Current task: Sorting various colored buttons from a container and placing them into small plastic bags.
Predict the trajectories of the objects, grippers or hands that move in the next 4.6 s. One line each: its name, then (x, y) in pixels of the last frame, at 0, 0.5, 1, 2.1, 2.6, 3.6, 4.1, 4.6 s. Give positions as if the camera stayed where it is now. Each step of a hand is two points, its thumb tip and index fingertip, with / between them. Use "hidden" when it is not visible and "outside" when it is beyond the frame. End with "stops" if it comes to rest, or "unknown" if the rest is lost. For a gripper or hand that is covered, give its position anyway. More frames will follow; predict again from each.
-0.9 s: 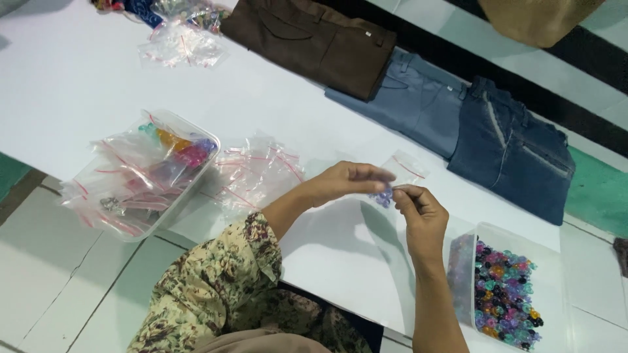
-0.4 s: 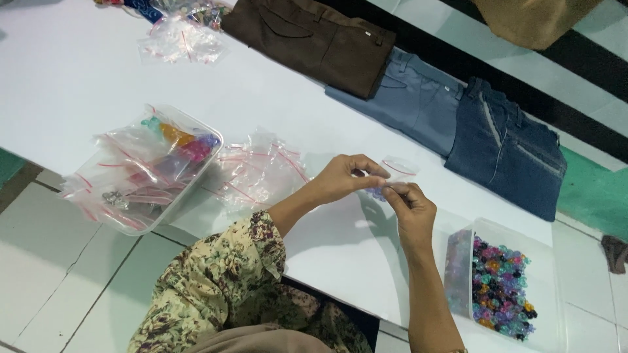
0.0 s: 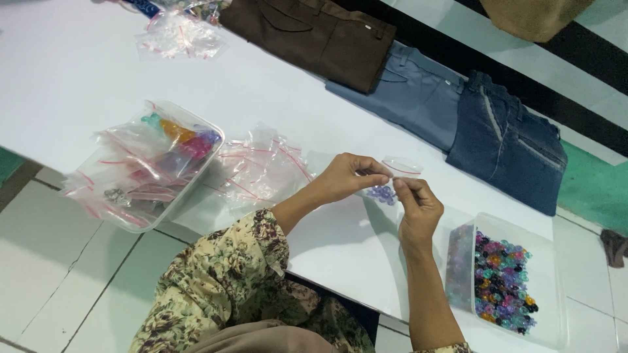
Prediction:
small clear zip bag of purple buttons: (391, 181) (389, 187) (385, 189) (377, 185) (317, 205) (287, 193) (273, 203) (184, 149)
left hand: (389, 183)/(390, 177) (389, 183)/(391, 177) (391, 181)/(391, 177) (383, 166)/(384, 164) (306, 198)/(300, 193) (258, 180)/(261, 169) (266, 202)/(269, 197) (151, 127)/(149, 106)
right hand: (396, 179)/(396, 182) (405, 179)/(403, 179) (399, 180)/(397, 180) (375, 188)/(374, 185) (329, 198)/(327, 197) (306, 198)/(307, 184) (277, 209)/(282, 189) (181, 139)/(177, 122)

